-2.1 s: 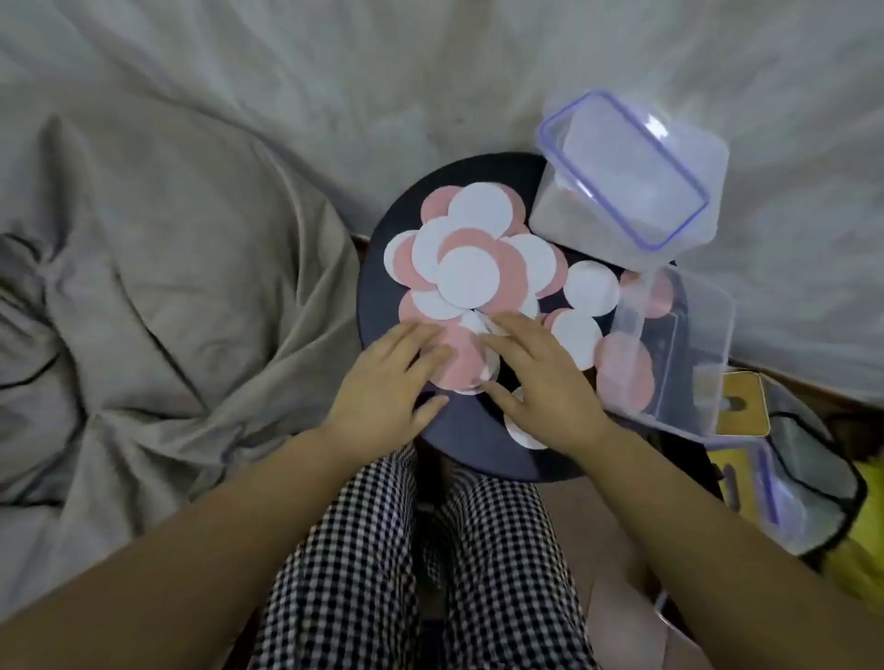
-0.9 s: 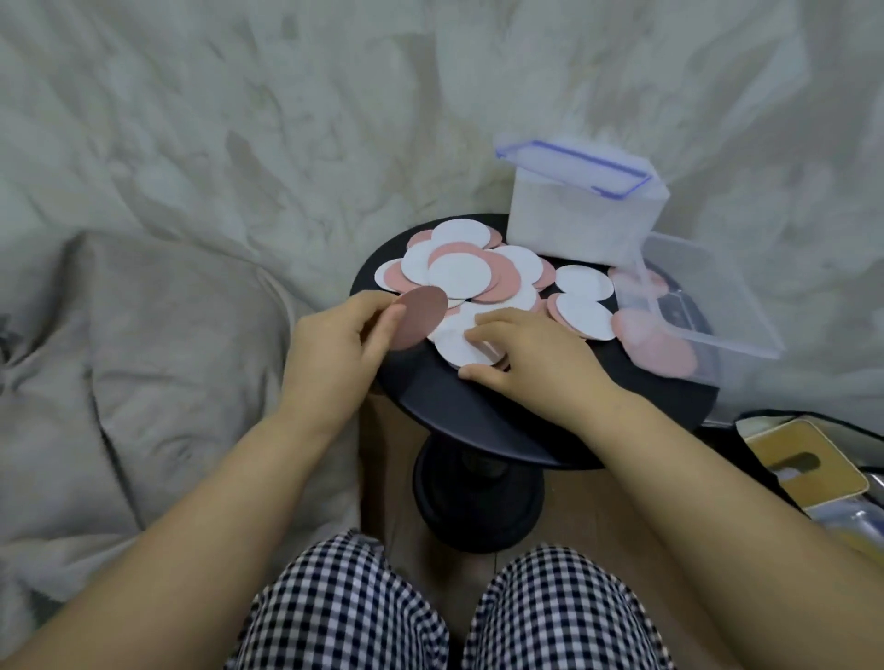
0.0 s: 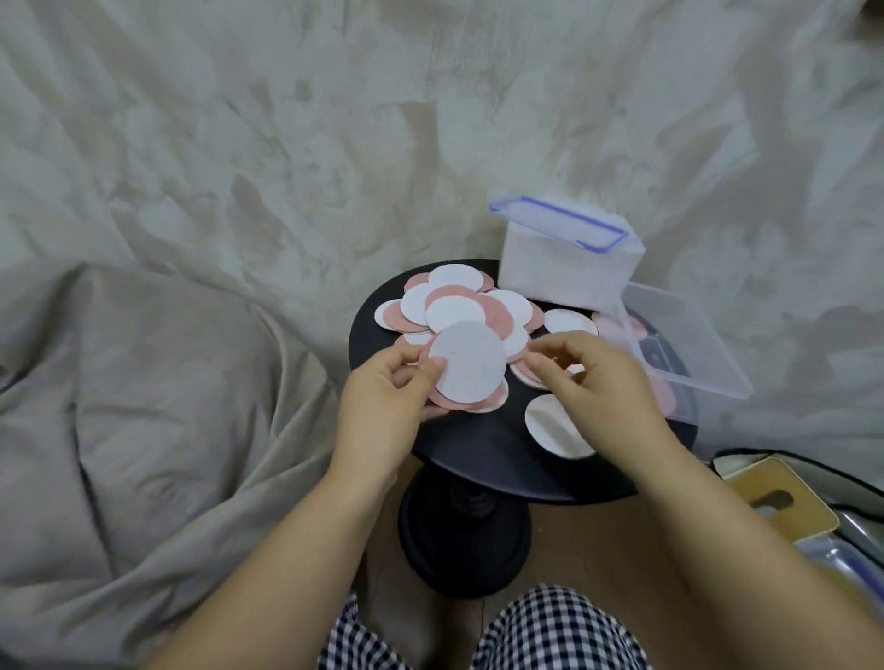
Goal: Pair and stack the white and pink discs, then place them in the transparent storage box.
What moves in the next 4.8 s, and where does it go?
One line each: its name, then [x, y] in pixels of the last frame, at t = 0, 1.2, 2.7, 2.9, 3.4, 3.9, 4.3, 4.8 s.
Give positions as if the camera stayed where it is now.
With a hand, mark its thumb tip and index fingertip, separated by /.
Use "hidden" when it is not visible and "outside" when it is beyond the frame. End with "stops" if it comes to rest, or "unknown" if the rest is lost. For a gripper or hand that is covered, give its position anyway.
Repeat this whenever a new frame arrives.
transparent storage box: [673, 352] [673, 352] [673, 352] [673, 352] [668, 350] [646, 376] [596, 372] [588, 374]
white-topped stack of discs: [466, 365] [504, 417] [526, 430] [618, 416] [716, 424] [663, 395] [572, 415] [557, 419]
left hand: [441, 356]/[445, 349] [487, 412]/[493, 389] [489, 414]/[498, 390] [559, 350]/[560, 362] [648, 346]/[633, 359] [599, 396]/[588, 413] [561, 413]/[547, 428] [552, 404]/[536, 418]
right hand: [524, 356]/[521, 349] [523, 396]/[526, 349] [555, 429]/[556, 404] [651, 418]/[655, 396] [753, 433]/[762, 412] [695, 374]/[683, 356] [577, 383]/[567, 376] [563, 380]/[536, 373]

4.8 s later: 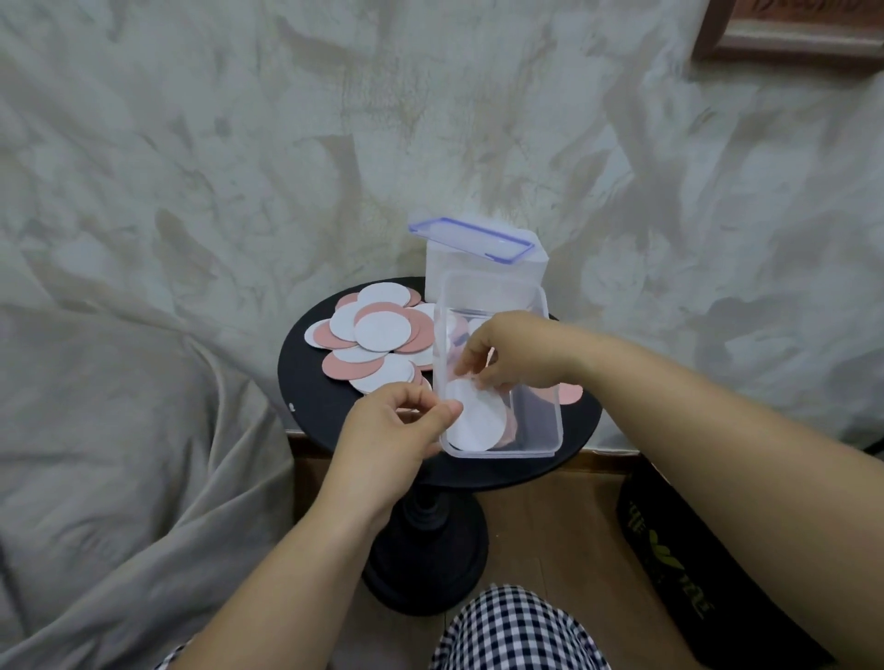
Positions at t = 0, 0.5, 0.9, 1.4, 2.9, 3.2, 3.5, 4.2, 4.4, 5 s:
transparent storage box: [497, 370] [491, 358] [531, 340] [625, 370] [658, 349] [659, 352] [649, 357] [596, 359] [588, 360] [575, 355]
white-topped stack of discs: [472, 413] [471, 405] [520, 389] [613, 414] [648, 384] [651, 387] [640, 394] [585, 395] [577, 394] [564, 391]
stack of pink discs: [479, 427] [479, 427] [479, 427] [467, 416] [443, 424] stops
pink disc: [538, 328] [538, 328] [538, 328] [538, 328] [542, 326] [533, 375] [515, 376] [468, 379] stops
left hand: [457, 397]/[445, 412] [440, 383]/[436, 402] [481, 366]/[480, 383] [526, 460]/[507, 421] [552, 361]/[546, 344] [548, 370]/[556, 354] [534, 366]/[520, 369] [595, 410]/[575, 333] [584, 395]/[573, 342] [455, 437]/[452, 412]
right hand: [474, 377]/[452, 373] [492, 344]/[468, 331] [562, 409]/[566, 332] [679, 431]/[664, 361] [716, 399]/[697, 353] [721, 400]/[699, 357] [700, 398]/[690, 358] [632, 398]/[632, 363] [623, 385]/[620, 361] [575, 455]/[581, 443]

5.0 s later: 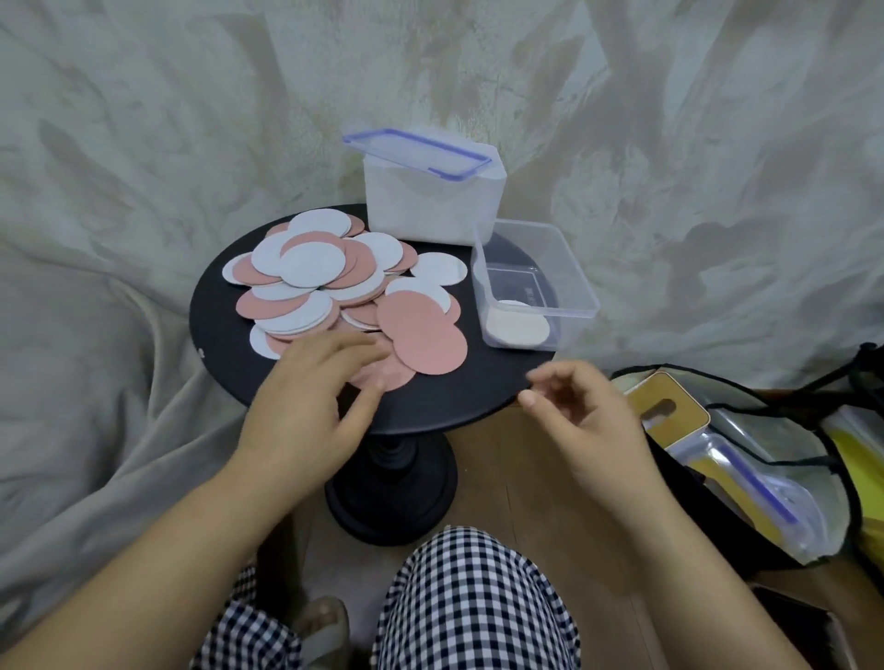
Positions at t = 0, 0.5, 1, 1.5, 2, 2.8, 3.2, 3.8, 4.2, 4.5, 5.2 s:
stack of pink discs: [381, 363] [361, 394] [374, 374] [306, 344] [290, 333] [388, 347] [395, 362] [393, 363] [398, 365] [414, 362] [530, 271]
pink disc: [432, 345] [444, 380] [378, 381] hidden hidden hidden hidden hidden hidden hidden hidden
pink disc: [409, 315] [409, 315] [409, 315] [402, 318] [382, 307] hidden hidden hidden hidden hidden hidden
left hand: [381, 380]/[385, 352] [344, 429]/[354, 412] [317, 364]/[328, 355] [273, 344]/[270, 342] [263, 340]/[258, 341] [353, 356]/[345, 302] [378, 379]/[360, 313] [353, 361]/[354, 331] [361, 361]/[367, 336] [378, 353]/[382, 330] [519, 309]/[506, 287]
right hand: [519, 394]/[525, 381] [437, 439]/[441, 382] [400, 357]/[400, 346] [378, 342]/[402, 296] [412, 282]/[400, 289] [409, 334]/[405, 294] [427, 364]/[423, 303] [434, 357]/[429, 313] [444, 353]/[430, 330] [452, 350]/[440, 323] [535, 246]/[522, 242]

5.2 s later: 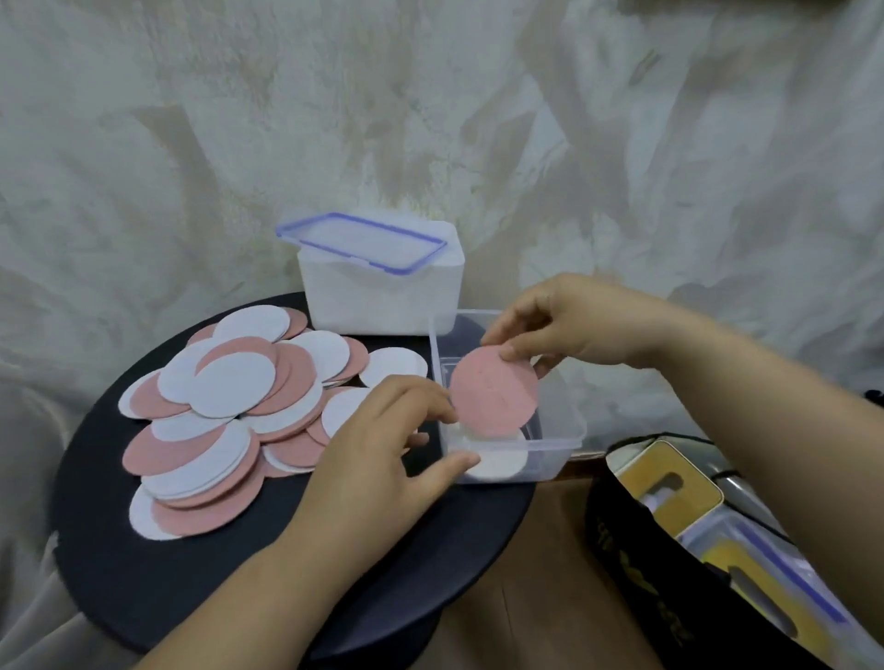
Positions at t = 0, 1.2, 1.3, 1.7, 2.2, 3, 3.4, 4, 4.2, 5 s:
stack of pink discs: [493, 391] [481, 443] [480, 442] [484, 442] [481, 443] stops
white-topped stack of discs: hidden hidden hidden hidden hidden [347, 427] [332, 441] [317, 490] [300, 516] outside
left hand: [480, 451]/[462, 422] [475, 453]/[458, 417] [475, 456]/[457, 418] [475, 453]/[458, 417] [471, 451]/[456, 415] [223, 470]/[217, 420] [218, 536]/[239, 511] [136, 492]/[167, 482] [21, 475]/[73, 460] outside
right hand: [498, 351]/[482, 348] [476, 425]/[455, 420] [472, 424]/[457, 423] [498, 404]/[471, 415] [492, 405]/[462, 417] [317, 402]/[303, 372] [315, 468]/[314, 416] [320, 529]/[309, 501] [315, 496]/[291, 497] [148, 505]/[184, 438]

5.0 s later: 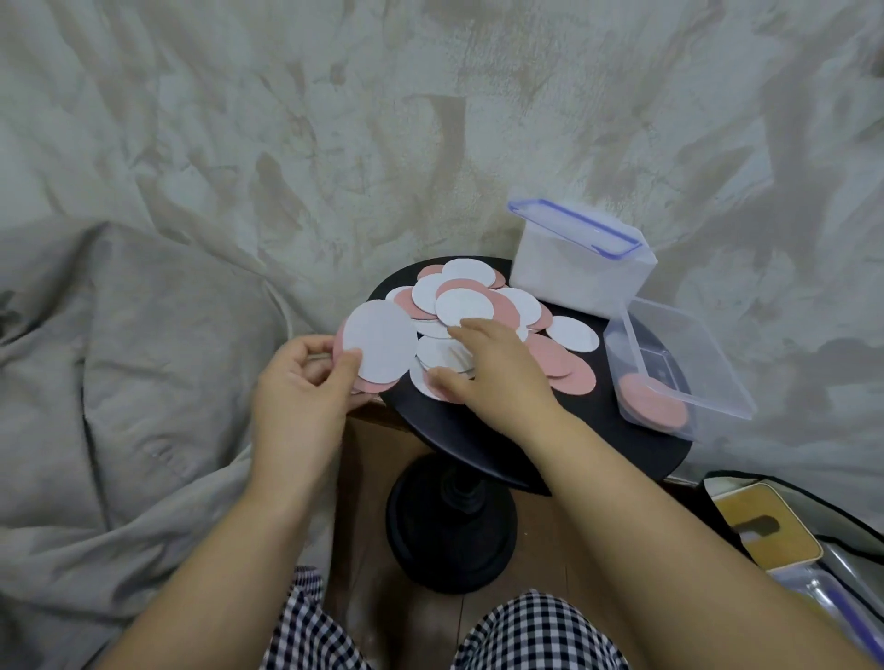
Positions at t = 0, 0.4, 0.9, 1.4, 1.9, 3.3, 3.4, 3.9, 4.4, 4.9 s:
transparent storage box: [671, 370] [671, 370] [671, 370] [671, 370] [671, 370] [685, 369] [685, 369] [696, 371] stops
white-topped stack of discs: [376, 344] [385, 355] [418, 353] [552, 396] [556, 415] [735, 351] [723, 355] [676, 387] [668, 395] [669, 394]
left hand: [353, 345]/[349, 345] [362, 356]/[361, 356] [398, 357]/[396, 359] [521, 395]/[535, 359] [531, 414]/[530, 357] [668, 404]/[662, 362] [668, 401]/[662, 376] stops
right hand: [433, 367]/[446, 334] [467, 375]/[460, 375] [530, 331]/[518, 332] [572, 386]/[575, 339] [581, 419]/[577, 371] [746, 344]/[744, 322] [730, 345]/[722, 326] [658, 368]/[643, 364] [647, 381]/[623, 378] [653, 376]/[624, 381]

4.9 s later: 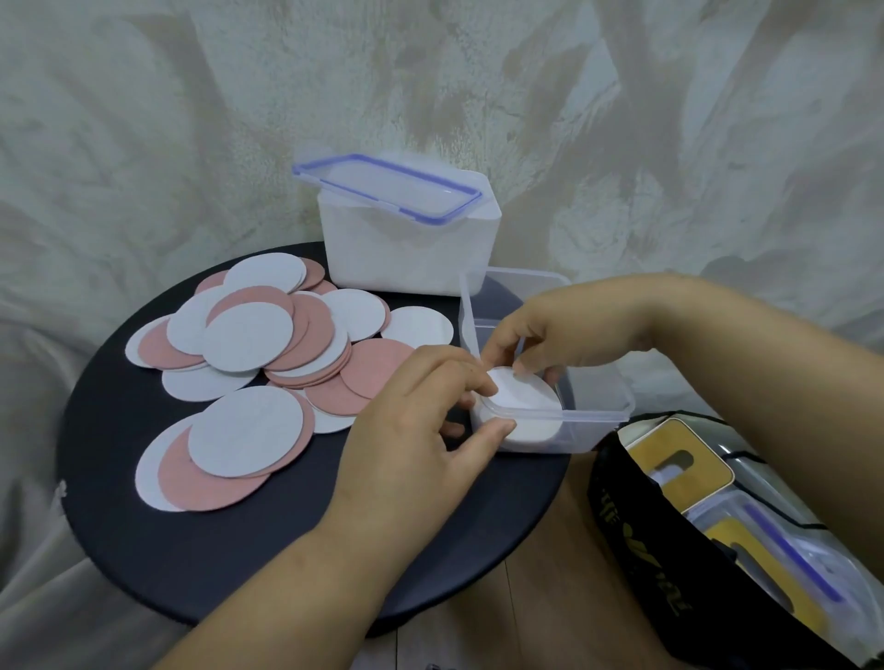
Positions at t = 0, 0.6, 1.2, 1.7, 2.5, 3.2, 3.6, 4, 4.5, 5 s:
transparent storage box: [540, 365] [525, 377] stops
white-topped stack of discs: [519, 405] [509, 422] stops
pink-topped stack of discs: [377, 367] [377, 367] [368, 394] [295, 423] [43, 538] [281, 552] [351, 492] [343, 516] [329, 520] [351, 513]
left hand: [514, 417]/[498, 391] [279, 440]/[275, 403] [196, 470]/[249, 444] [108, 445]/[124, 418] [12, 542]/outside [203, 568]/[213, 526] [290, 521]/[317, 436] [283, 536]/[293, 433] [274, 526]/[281, 490] [298, 509]/[295, 470]
right hand: [510, 370]/[478, 383] [388, 340]/[360, 338] [359, 424]/[345, 407] [321, 407]/[306, 393] [300, 546]/[299, 448] [358, 521]/[337, 506] [382, 480]/[394, 396] [392, 504]/[365, 431] [377, 510]/[354, 478] [397, 507]/[382, 478]

